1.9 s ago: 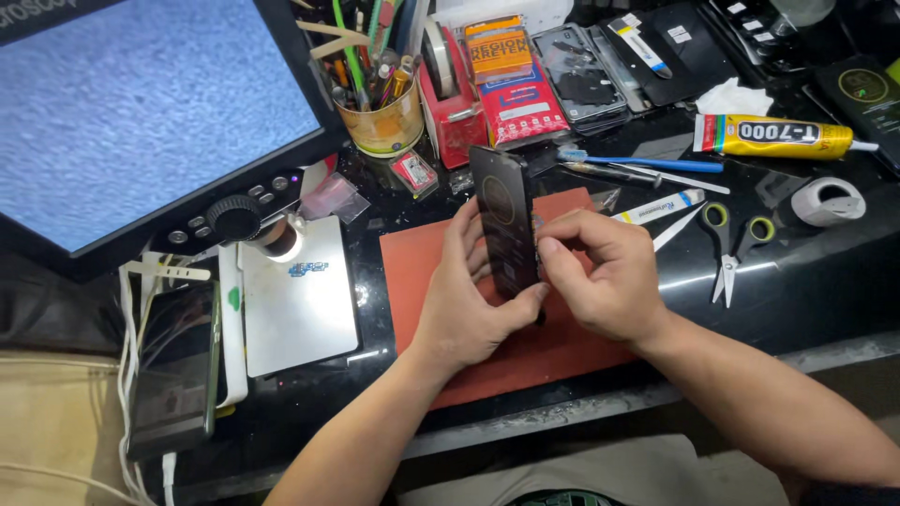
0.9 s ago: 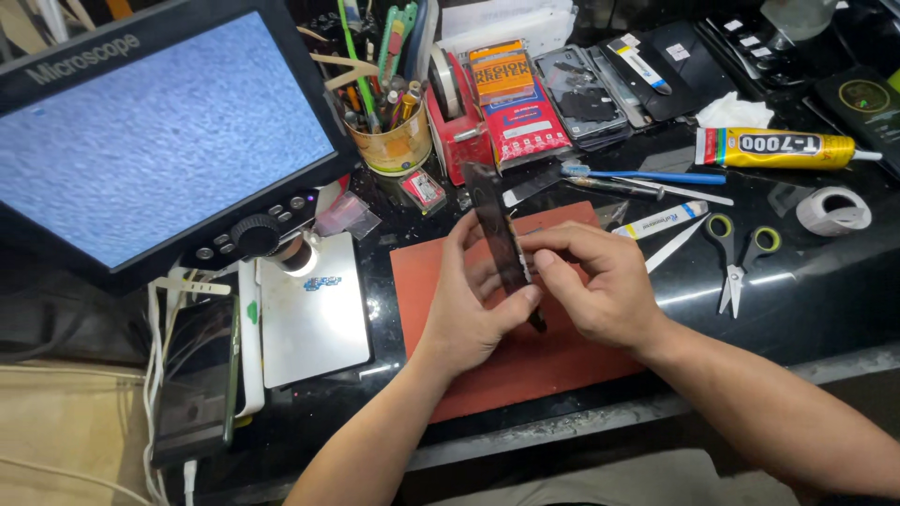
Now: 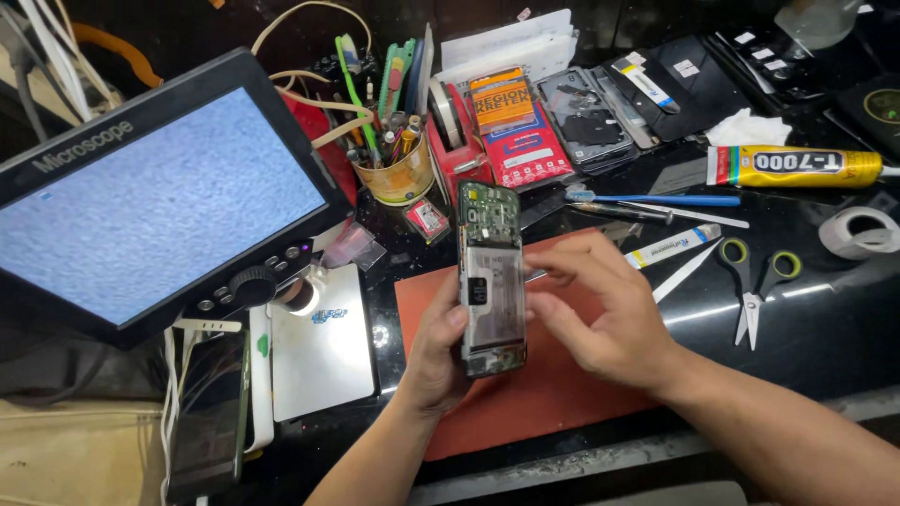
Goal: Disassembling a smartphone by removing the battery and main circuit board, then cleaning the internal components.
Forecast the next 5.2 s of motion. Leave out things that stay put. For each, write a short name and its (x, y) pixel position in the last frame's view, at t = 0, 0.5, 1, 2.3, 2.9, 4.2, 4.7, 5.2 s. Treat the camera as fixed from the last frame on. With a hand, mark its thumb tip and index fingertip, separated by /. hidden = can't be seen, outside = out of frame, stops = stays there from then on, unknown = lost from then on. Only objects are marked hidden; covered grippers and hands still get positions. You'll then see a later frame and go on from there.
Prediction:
opened smartphone: (491, 278) (508, 291) (521, 301) (532, 307) (527, 303) (514, 288) (523, 295) (529, 296)
phone battery with black pull tab: (494, 298) (505, 313) (519, 321) (528, 332) (524, 326) (510, 312) (520, 318) (525, 317)
left hand: (467, 305)/(496, 252) (468, 314)/(526, 278) (488, 333)/(538, 289) (501, 339)/(536, 280) (500, 334)/(532, 267) (477, 320)/(507, 253) (493, 332)/(526, 268) (500, 329)/(529, 264)
right hand: (530, 296)/(526, 256) (566, 264)/(545, 250) (561, 268)/(554, 260) (554, 285)/(549, 264) (549, 291)/(540, 262) (560, 264)/(567, 253) (563, 269)/(575, 257) (566, 265)/(581, 267)

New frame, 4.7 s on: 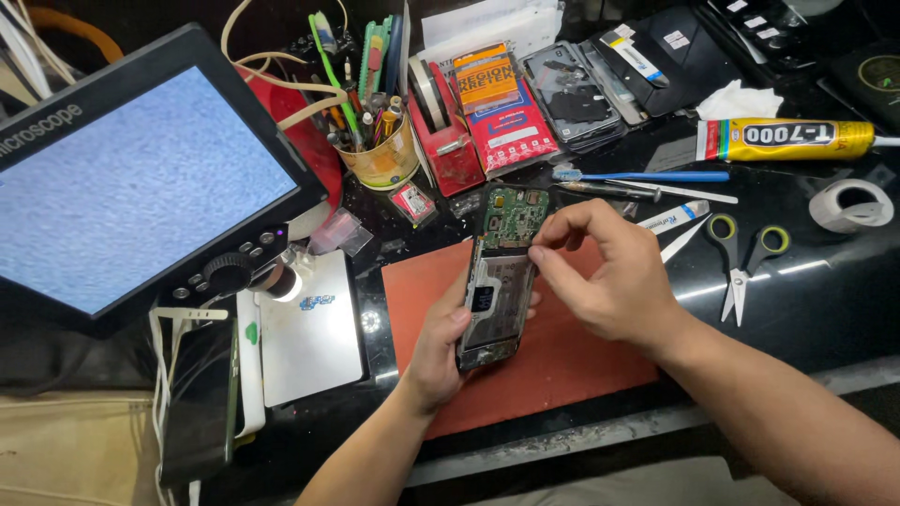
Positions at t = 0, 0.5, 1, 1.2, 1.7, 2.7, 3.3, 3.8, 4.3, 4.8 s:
opened smartphone: (501, 277) (507, 277) (515, 278) (520, 282) (491, 269) (478, 259) (476, 261) (490, 278) (484, 274) (477, 268)
phone battery with black pull tab: (498, 299) (503, 298) (512, 302) (518, 305) (491, 291) (482, 281) (483, 289) (487, 293) (490, 297) (483, 290)
left hand: (470, 314)/(505, 249) (477, 311)/(507, 245) (504, 312)/(521, 238) (516, 318)/(534, 241) (471, 292)/(491, 226) (461, 282)/(464, 221) (465, 291)/(460, 223) (488, 307)/(475, 238) (473, 298)/(468, 231) (460, 297)/(456, 230)
right hand: (541, 249)/(552, 237) (542, 245)/(556, 246) (530, 252)/(538, 259) (541, 255)/(548, 256) (491, 291)/(492, 258) (496, 281)/(481, 260) (491, 300)/(484, 275) (502, 285)/(502, 297) (507, 278)/(497, 286) (486, 308)/(492, 309)

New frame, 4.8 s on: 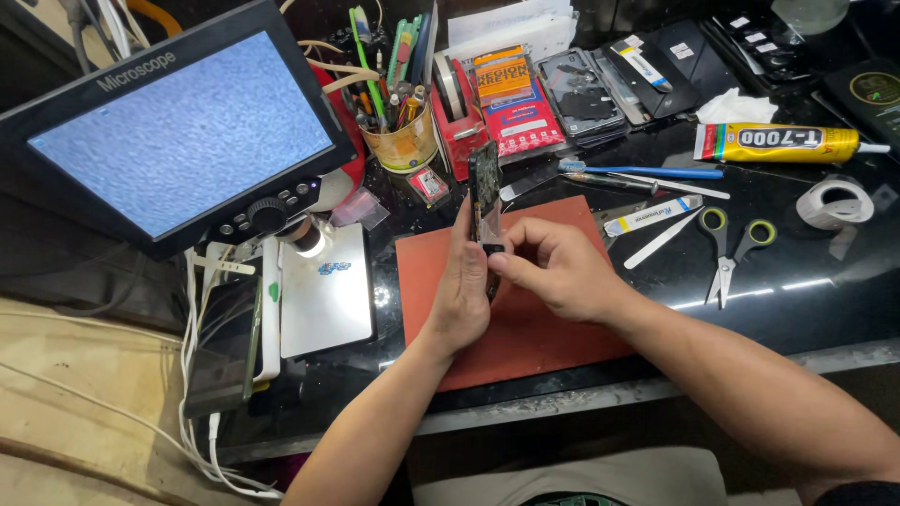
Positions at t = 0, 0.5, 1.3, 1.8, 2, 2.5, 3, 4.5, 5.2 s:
opened smartphone: (487, 225) (487, 226) (487, 227) (494, 230) (494, 230) (499, 230) (496, 233) (477, 230) (458, 223)
phone battery with black pull tab: (491, 245) (491, 245) (491, 246) (497, 243) (496, 243) (500, 242) (499, 247) (483, 245) (469, 240)
left hand: (471, 247)/(471, 193) (468, 248)/(470, 195) (458, 238)/(470, 186) (464, 238)/(483, 185) (459, 246)/(479, 193) (496, 252)/(489, 190) (464, 251)/(506, 201) (466, 245)/(472, 184) (459, 254)/(449, 202)
right hand: (493, 259)/(498, 263) (497, 260)/(502, 266) (504, 259)/(496, 257) (499, 264)/(490, 245) (494, 273)/(494, 246) (501, 258)/(500, 253) (501, 259)/(492, 253) (500, 258)/(496, 230) (467, 283)/(469, 281)

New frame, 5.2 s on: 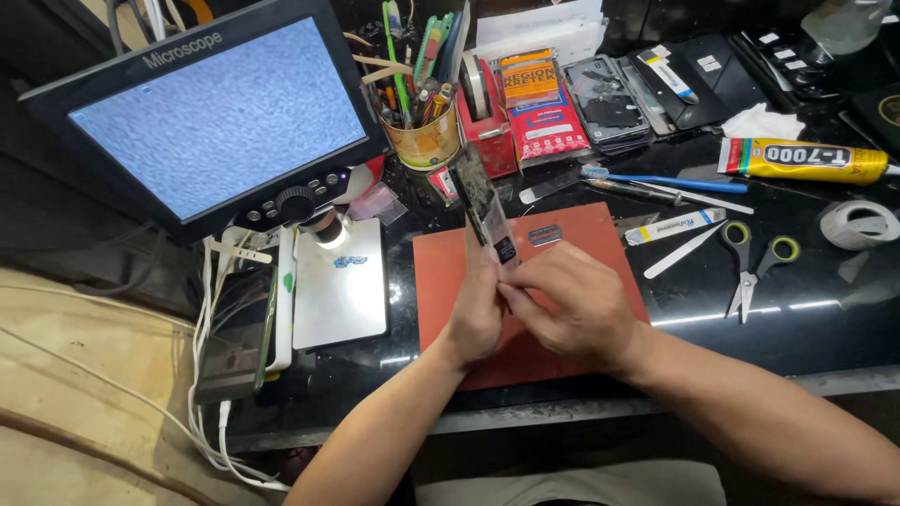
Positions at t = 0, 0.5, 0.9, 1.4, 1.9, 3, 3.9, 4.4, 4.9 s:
opened smartphone: (487, 225) (502, 226) (503, 230) (516, 237) (510, 232) (491, 233) (462, 228) (487, 231) (497, 236)
phone battery with black pull tab: (496, 242) (507, 245) (509, 251) (520, 255) (527, 250) (547, 244) (567, 287) stops
left hand: (487, 256)/(477, 203) (471, 245)/(533, 229) (470, 238)/(531, 226) (490, 241)/(551, 237) (484, 228)/(554, 238) (457, 221)/(524, 220) (421, 214)/(486, 203) (451, 223)/(524, 218) (460, 221)/(533, 226)
right hand: (497, 286)/(500, 283) (493, 306)/(484, 288) (497, 308)/(482, 291) (519, 277)/(527, 266) (526, 269)/(533, 284) (537, 248)/(539, 201) (557, 276)/(542, 251) (537, 245)/(544, 220) (562, 228)/(558, 232)

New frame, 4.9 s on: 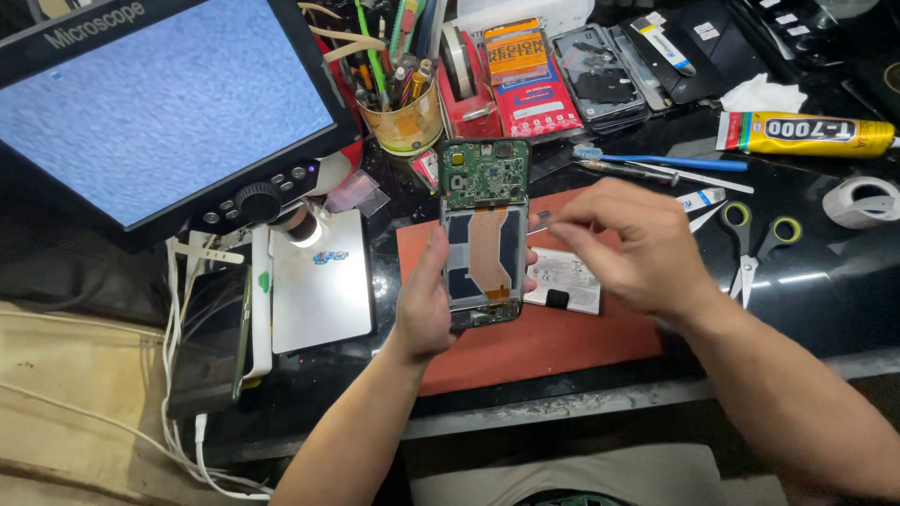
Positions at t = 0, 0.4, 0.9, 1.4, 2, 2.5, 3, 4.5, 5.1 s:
opened smartphone: (484, 233) (462, 223) (473, 226) (443, 224) (467, 236) (474, 230) (471, 228) (477, 232) (459, 228)
left hand: (441, 218)/(523, 220) (430, 236)/(497, 202) (458, 263)/(489, 210) (405, 249)/(466, 195) (420, 222)/(498, 211) (419, 223)/(513, 207) (413, 220)/(508, 203) (483, 256)/(499, 199) (463, 239)/(487, 195)
right hand: (554, 220)/(550, 225) (538, 246)/(530, 234) (525, 246)/(520, 251) (563, 199)/(554, 204) (576, 230)/(557, 227) (594, 212)/(574, 209) (621, 215)/(597, 223) (502, 263)/(495, 261) (496, 316)/(490, 317)

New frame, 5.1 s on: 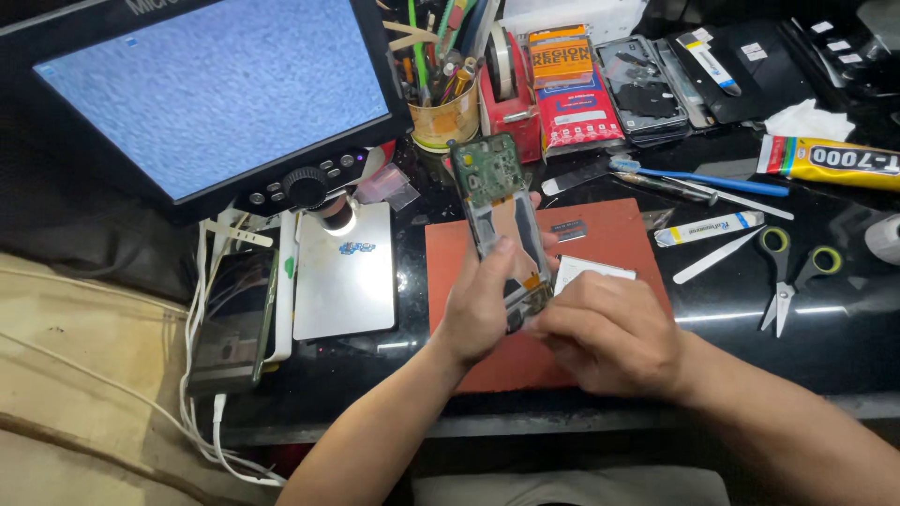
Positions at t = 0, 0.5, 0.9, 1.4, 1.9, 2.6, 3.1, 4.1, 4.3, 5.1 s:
opened smartphone: (501, 232) (481, 220) (482, 220) (482, 222) (478, 224) (489, 229) (492, 235) (512, 235) (524, 240) (533, 247)
left hand: (506, 244)/(530, 201) (487, 234)/(500, 196) (485, 230)/(500, 193) (487, 232)/(502, 192) (481, 227)/(496, 189) (438, 227)/(527, 193) (427, 237)/(531, 200) (473, 225)/(550, 206) (492, 251)/(550, 230) (511, 272)/(550, 230)
right hand: (540, 325)/(532, 325) (578, 313)/(582, 297) (670, 357)/(673, 341) (686, 398)/(656, 392) (705, 389)/(671, 405) (663, 406)/(645, 424) outside (586, 194)/(583, 183) (560, 212)/(561, 202) (556, 214)/(559, 204)

